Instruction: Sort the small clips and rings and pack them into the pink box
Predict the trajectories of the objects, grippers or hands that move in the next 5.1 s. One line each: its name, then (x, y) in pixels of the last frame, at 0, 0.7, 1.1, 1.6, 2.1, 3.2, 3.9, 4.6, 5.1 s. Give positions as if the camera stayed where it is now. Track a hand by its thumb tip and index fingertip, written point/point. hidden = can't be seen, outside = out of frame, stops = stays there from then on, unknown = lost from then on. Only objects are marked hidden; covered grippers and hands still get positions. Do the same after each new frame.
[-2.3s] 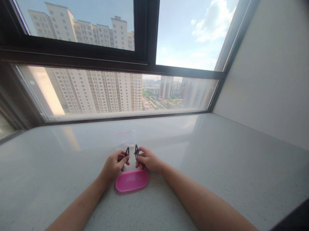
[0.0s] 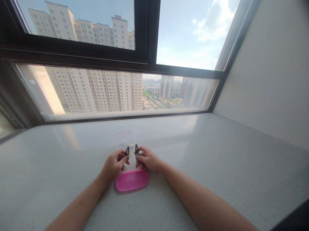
left hand: (130, 157)/(129, 158) (130, 157)/(129, 157) (130, 157)/(129, 157) (129, 155)/(128, 154) (129, 155)/(128, 156) (127, 154)/(127, 154) (128, 153)/(128, 157) (126, 151)/(125, 159) (126, 152)/(125, 159)

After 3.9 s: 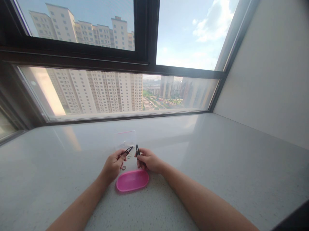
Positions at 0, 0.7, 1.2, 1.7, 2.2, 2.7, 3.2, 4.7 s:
black snap hair clip: (128, 151) (126, 149) (123, 147) (126, 150) (124, 150) stops

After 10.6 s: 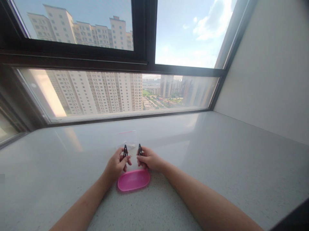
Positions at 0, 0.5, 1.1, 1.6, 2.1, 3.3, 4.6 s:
right hand: (136, 157)/(138, 155) (137, 158)/(137, 148) (137, 159)/(136, 145) stops

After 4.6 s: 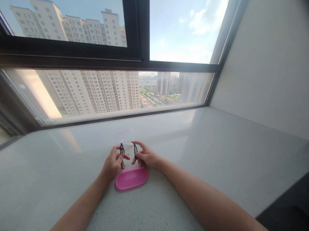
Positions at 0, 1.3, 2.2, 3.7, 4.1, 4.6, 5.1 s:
black snap hair clip: (122, 149) (126, 152) (130, 155) (120, 142) stops
black snap hair clip: (136, 150) (134, 150) (135, 154) (124, 141) stops
left hand: (126, 153)/(124, 150) (129, 156)/(127, 156) (130, 157)/(130, 159) (117, 147)/(116, 143) (118, 146)/(118, 142) (121, 148)/(121, 145) (124, 149)/(114, 139)
right hand: (135, 154)/(132, 143) (134, 159)/(134, 141) (137, 154)/(136, 149) (137, 156)/(137, 152) (134, 191)/(124, 174) (134, 184)/(125, 171) (134, 182)/(123, 169)

